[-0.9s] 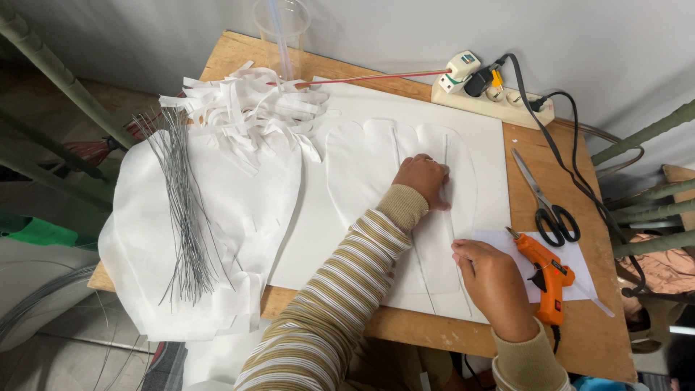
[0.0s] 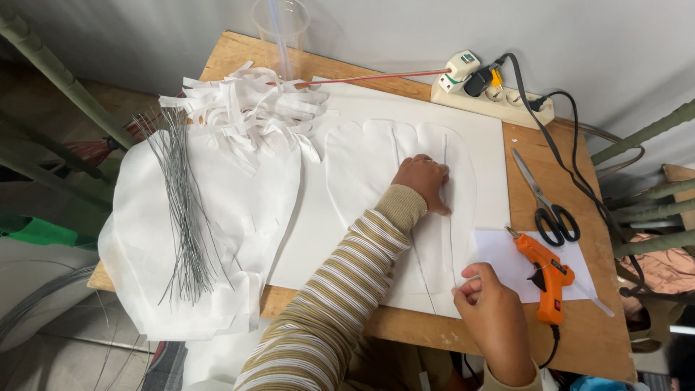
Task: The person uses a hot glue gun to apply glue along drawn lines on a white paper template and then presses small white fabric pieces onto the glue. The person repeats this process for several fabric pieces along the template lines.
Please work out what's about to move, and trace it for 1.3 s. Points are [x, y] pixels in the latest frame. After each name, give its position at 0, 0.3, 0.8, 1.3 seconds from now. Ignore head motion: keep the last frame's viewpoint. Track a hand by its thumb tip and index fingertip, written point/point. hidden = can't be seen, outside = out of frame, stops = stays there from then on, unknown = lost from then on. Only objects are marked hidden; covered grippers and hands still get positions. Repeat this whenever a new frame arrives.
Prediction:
left hand: [447, 217]/[441, 185] [450, 217]/[442, 184] [449, 233]/[442, 181] [454, 243]/[442, 180]
right hand: [458, 294]/[465, 278] [454, 291]/[458, 278] [454, 291]/[458, 278] [469, 240]/[450, 222]

